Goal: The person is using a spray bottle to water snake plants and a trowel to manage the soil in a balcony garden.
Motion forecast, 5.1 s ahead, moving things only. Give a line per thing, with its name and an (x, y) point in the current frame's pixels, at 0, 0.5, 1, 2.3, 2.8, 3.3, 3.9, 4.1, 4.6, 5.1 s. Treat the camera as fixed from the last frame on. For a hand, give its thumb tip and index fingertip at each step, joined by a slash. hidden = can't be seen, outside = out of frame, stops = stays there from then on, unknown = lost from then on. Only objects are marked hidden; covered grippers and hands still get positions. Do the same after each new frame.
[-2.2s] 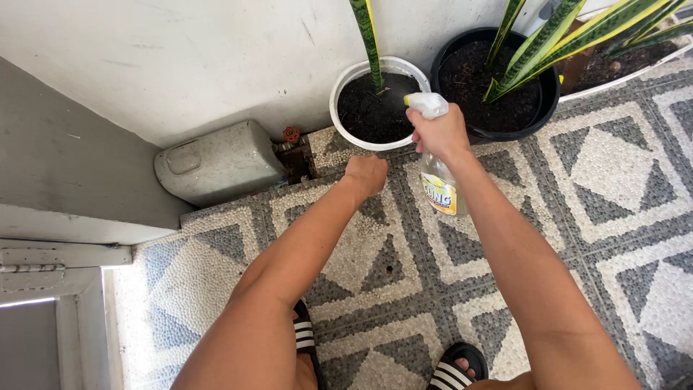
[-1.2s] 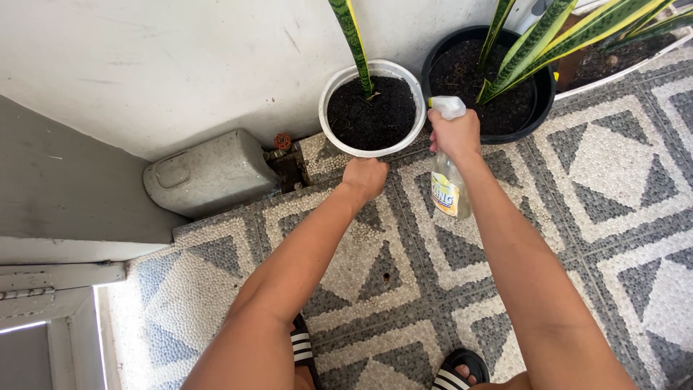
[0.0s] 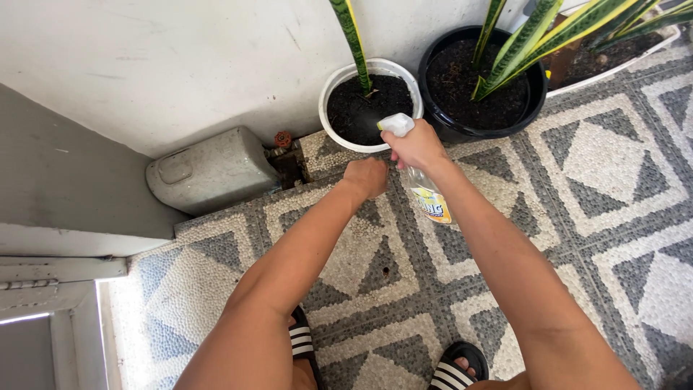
clear spray bottle with white trigger head: (421, 184) (419, 174) (433, 177) (310, 181) (311, 177) (309, 120) (300, 94) (303, 146) (310, 160) (315, 162)
left hand: (380, 181)/(378, 178) (376, 178)/(372, 174) (416, 163)/(399, 144) (330, 145)/(319, 152) (332, 139)/(324, 144) (311, 64)/(312, 80) (289, 33)/(294, 49) (318, 94)/(313, 115) (334, 122)/(325, 135) (340, 122)/(330, 129)
right hand: (384, 135)/(388, 143) (390, 120)/(390, 124) (405, 121)/(408, 132) (367, 186)/(375, 159) (374, 183)/(378, 159) (375, 180)/(377, 159) (373, 174)/(375, 156) (377, 177)/(380, 159) (380, 175)/(380, 156) (384, 175)/(387, 157)

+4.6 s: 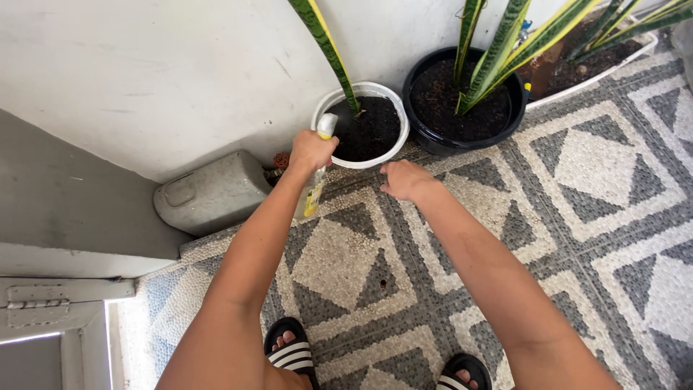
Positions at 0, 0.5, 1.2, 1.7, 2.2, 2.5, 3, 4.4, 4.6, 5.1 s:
clear spray bottle with white trigger head: (314, 179) (319, 180) (361, 187) (357, 186) (354, 186) (357, 183) (362, 193) (396, 190) (448, 173) (550, 163)
left hand: (335, 140)/(328, 153) (341, 141)/(332, 147) (391, 149)/(387, 151) (384, 143)/(379, 148) (384, 143)/(378, 144) (385, 138)/(380, 141) (391, 161)/(385, 151) (434, 148)/(407, 129) (493, 157)/(452, 113) (591, 168)/(545, 122)
right hand: (383, 189)/(383, 170) (388, 189)/(390, 170) (391, 222)/(410, 214) (392, 205)/(410, 202) (402, 194)/(407, 179) (401, 193)/(405, 179) (392, 218)/(413, 196) (401, 177)/(417, 128) (434, 162)/(440, 136) (571, 101)/(562, 111)

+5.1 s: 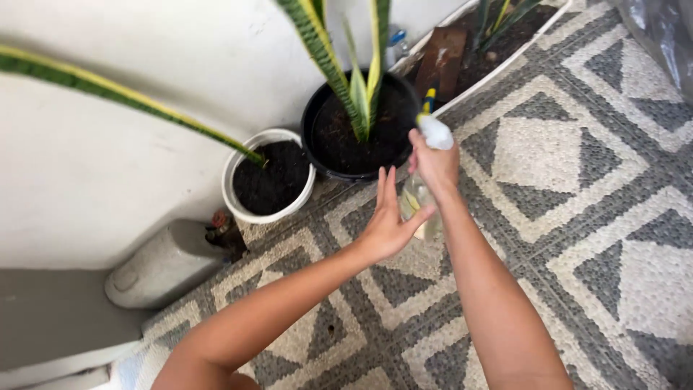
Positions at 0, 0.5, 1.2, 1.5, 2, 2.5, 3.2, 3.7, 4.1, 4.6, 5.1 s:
clear spray bottle with white trigger head: (420, 192) (418, 169) (428, 159) (407, 177) (412, 206) (397, 203) (407, 201) (437, 149) (417, 156) (391, 157) (392, 178)
left hand: (432, 210)/(389, 168) (425, 217)/(410, 216) (396, 213)/(390, 203) (367, 200)/(341, 194) (393, 180)/(361, 177) (384, 182)/(365, 175) (385, 174)/(363, 179) (464, 177)/(395, 126) (443, 192)/(385, 156) (426, 202)/(372, 164) (445, 215)/(395, 179)
right hand: (411, 132)/(412, 139) (379, 125)/(389, 137) (377, 124)/(388, 134) (363, 157)/(377, 155) (363, 179)/(371, 179) (352, 175)/(364, 177) (358, 171)/(365, 171) (421, 112)/(417, 114) (384, 128)/(381, 126) (352, 145)/(366, 141) (369, 179)/(380, 171)

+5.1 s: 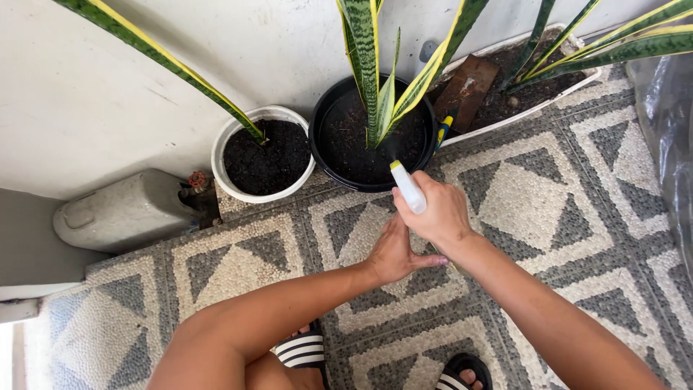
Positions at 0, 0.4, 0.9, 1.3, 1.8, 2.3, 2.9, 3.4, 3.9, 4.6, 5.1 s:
clear spray bottle with white trigger head: (417, 203) (420, 205) (432, 232) (434, 231) (439, 223) (467, 199) (467, 191) (439, 225) (372, 241) (334, 211) (343, 217)
left hand: (446, 263)/(416, 203) (447, 260)/(417, 206) (439, 244)/(407, 198) (438, 245)/(408, 199) (436, 242)/(401, 201) (435, 239)/(402, 200) (437, 237)/(404, 197) (438, 236)/(398, 189) (375, 220)/(369, 207) (346, 168)/(340, 174) (358, 176)/(348, 180)
right hand: (395, 192)/(409, 190) (400, 192)/(413, 189) (401, 188)/(413, 189) (407, 184)/(408, 183) (421, 173)/(419, 172) (457, 139)/(454, 136) (478, 121)/(465, 132) (402, 177)/(408, 177) (351, 238)/(366, 193) (367, 258)/(379, 233) (380, 258)/(387, 234)

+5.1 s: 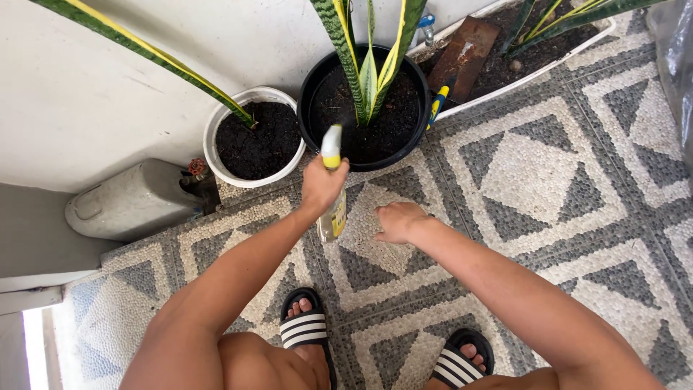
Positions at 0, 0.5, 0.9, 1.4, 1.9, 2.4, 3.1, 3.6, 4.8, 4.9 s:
clear spray bottle with white trigger head: (334, 202) (352, 215) (357, 214) (364, 213) (401, 199) (479, 167) (511, 169) (559, 162) (550, 138) (563, 133)
left hand: (344, 159)/(336, 163) (373, 176)/(364, 170) (374, 169)/(365, 172) (392, 183)/(379, 176) (425, 168)/(418, 160) (472, 184)/(457, 137) (508, 143)/(498, 130) (505, 164)/(503, 155) (517, 133)/(513, 117) (518, 137)/(516, 121)
right hand: (376, 240)/(383, 215) (374, 242)/(383, 221) (380, 241)/(388, 221) (415, 212)/(428, 184) (403, 176)/(424, 135) (494, 116)/(492, 120) (529, 113)/(517, 130) (579, 91)/(573, 99) (579, 72)/(567, 80) (598, 69)/(589, 76)

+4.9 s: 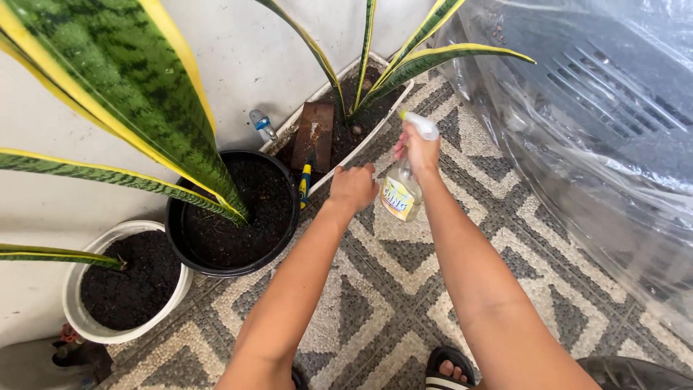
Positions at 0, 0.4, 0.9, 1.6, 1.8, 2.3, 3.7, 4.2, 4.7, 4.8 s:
clear spray bottle with white trigger head: (405, 173) (418, 150) (394, 147) (414, 173) (410, 159) (418, 157) (389, 183) (389, 185) (365, 184) (370, 184)
rusty trowel with yellow and blue handle: (313, 142) (313, 142) (313, 142) (313, 142) (313, 142) (313, 142) (314, 141) (308, 123) (303, 115) (302, 114)
left hand: (375, 187)/(370, 173) (354, 189)/(357, 177) (348, 190)/(348, 179) (353, 191)/(350, 178) (354, 196)/(352, 180) (341, 194)/(339, 182) (314, 190)/(310, 171) (304, 148)/(300, 139) (291, 119)/(280, 104) (292, 117)/(280, 105)
right hand: (406, 122)/(403, 128) (428, 96)/(425, 95) (376, 136)/(388, 135) (426, 117)/(420, 131) (440, 108)/(425, 117) (444, 104)/(427, 119) (364, 138)/(369, 151) (359, 151)/(360, 151) (327, 151)/(335, 155) (334, 147)/(345, 151)

